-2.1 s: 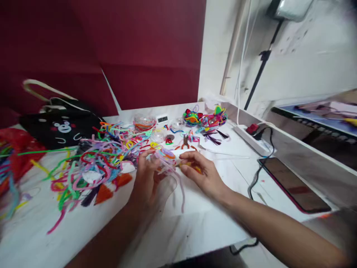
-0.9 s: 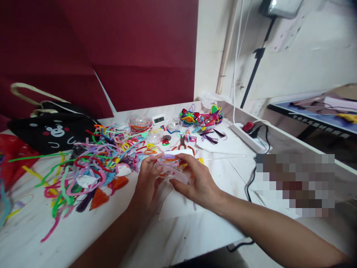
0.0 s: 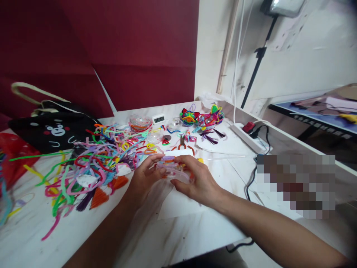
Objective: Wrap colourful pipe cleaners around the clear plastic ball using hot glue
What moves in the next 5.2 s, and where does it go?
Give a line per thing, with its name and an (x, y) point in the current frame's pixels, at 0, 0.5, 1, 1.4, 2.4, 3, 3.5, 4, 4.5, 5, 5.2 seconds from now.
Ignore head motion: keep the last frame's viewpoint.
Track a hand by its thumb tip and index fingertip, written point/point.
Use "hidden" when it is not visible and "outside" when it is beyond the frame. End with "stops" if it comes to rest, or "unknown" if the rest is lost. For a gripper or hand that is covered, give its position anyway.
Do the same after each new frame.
clear plastic ball wrapped in pipe cleaners: (170, 167) (167, 168) (165, 171) (165, 170) (150, 159) (151, 161) (154, 162) (156, 163) stops
yellow hot glue gun: (201, 161) (201, 161) (201, 161) (201, 161) (197, 166) (209, 127) (205, 149) (204, 160) (204, 164) (202, 170) (201, 170)
light pink pipe cleaner: (178, 173) (177, 173) (177, 175) (178, 173) (175, 159) (179, 162) (183, 166) (182, 171) hidden hidden hidden
left hand: (169, 167)/(163, 156) (170, 171)/(165, 158) (172, 174)/(166, 162) (170, 172)/(164, 162) (155, 161)/(148, 153) (159, 164)/(151, 155) (162, 167)/(154, 156) (162, 168)/(156, 156) (165, 172)/(158, 158) stops
right hand: (173, 182)/(170, 163) (172, 184)/(168, 164) (171, 186)/(164, 166) (168, 187)/(166, 162) (200, 172)/(206, 172) (204, 145)/(209, 142) (201, 166)/(203, 152) (202, 177)/(199, 167) (204, 180)/(199, 172) stops

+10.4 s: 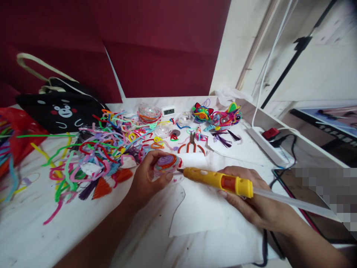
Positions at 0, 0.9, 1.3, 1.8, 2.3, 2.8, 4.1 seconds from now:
yellow hot glue gun: (221, 181) (220, 179) (220, 178) (217, 184) (224, 171) (217, 156) (216, 162)
light pink pipe cleaner: hidden hidden hidden hidden (201, 180) (193, 178) (192, 174)
right hand: (225, 190)/(219, 185) (226, 188)/(218, 182) (225, 188)/(218, 181) (222, 193)/(213, 184) (221, 188)/(219, 179) (211, 169)/(216, 166) (176, 180)/(187, 181)

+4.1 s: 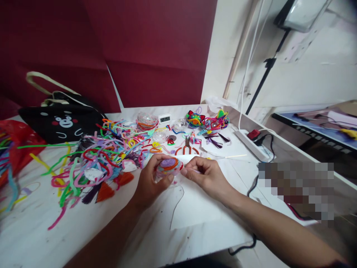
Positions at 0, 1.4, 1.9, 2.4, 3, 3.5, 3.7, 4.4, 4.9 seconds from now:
clear plastic ball wrapped in pipe cleaners: (169, 167) (173, 168) (178, 161) (177, 164) (175, 166) (172, 165) (172, 164) (174, 167) (174, 168)
left hand: (174, 173)/(170, 160) (174, 176)/(166, 154) (175, 166)/(168, 154) (186, 175)/(174, 158) (183, 176)/(176, 158) (181, 174)/(173, 158) (180, 173)/(172, 157) (180, 177)/(175, 160) (181, 177)/(175, 160)
right hand: (175, 173)/(185, 176) (181, 187)/(181, 164) (181, 174)/(188, 157) (177, 175)/(186, 159) (177, 178)/(187, 166) (179, 177)/(184, 164) (182, 175)/(185, 167) (186, 170)/(188, 174) (185, 172)/(187, 175)

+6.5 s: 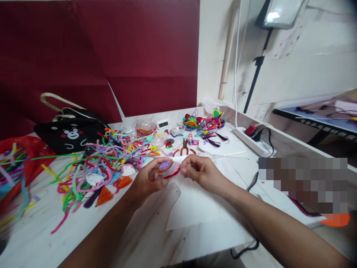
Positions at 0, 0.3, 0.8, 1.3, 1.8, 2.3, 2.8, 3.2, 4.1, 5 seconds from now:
left hand: (170, 180)/(171, 162) (169, 181)/(172, 163) (167, 182)/(172, 163) (164, 187)/(171, 163) (164, 186)/(171, 162) (165, 176)/(168, 159) (167, 171)/(167, 159) (177, 177)/(170, 161) (176, 177)/(171, 164) (170, 173)/(166, 161)
right hand: (173, 172)/(182, 172) (172, 175)/(182, 172) (173, 178)/(185, 172) (176, 182)/(180, 167) (179, 175)/(175, 166) (180, 170)/(178, 159) (174, 179)/(181, 159) (170, 181)/(179, 163) (169, 181)/(177, 169) (178, 172)/(180, 177)

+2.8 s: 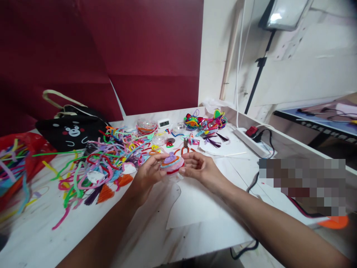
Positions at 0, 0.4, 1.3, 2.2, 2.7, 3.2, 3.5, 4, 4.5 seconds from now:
clear plastic ball wrapped in pipe cleaners: (172, 164) (170, 167) (169, 169) (165, 167) (165, 167) (166, 168) (167, 170) (167, 170) (168, 172)
left hand: (169, 170)/(168, 158) (178, 176)/(171, 160) (178, 176)/(172, 163) (171, 172)/(167, 160) (171, 172)/(169, 160) (173, 174)/(169, 161) (175, 177)/(171, 164) (175, 177)/(174, 166) (176, 180)/(176, 168)
right hand: (175, 178)/(182, 159) (171, 180)/(180, 163) (170, 180)/(178, 168) (179, 171)/(181, 176) (178, 172)/(180, 177) (180, 172)/(177, 178) (184, 172)/(175, 179) (180, 175)/(175, 182) (181, 176)/(177, 184)

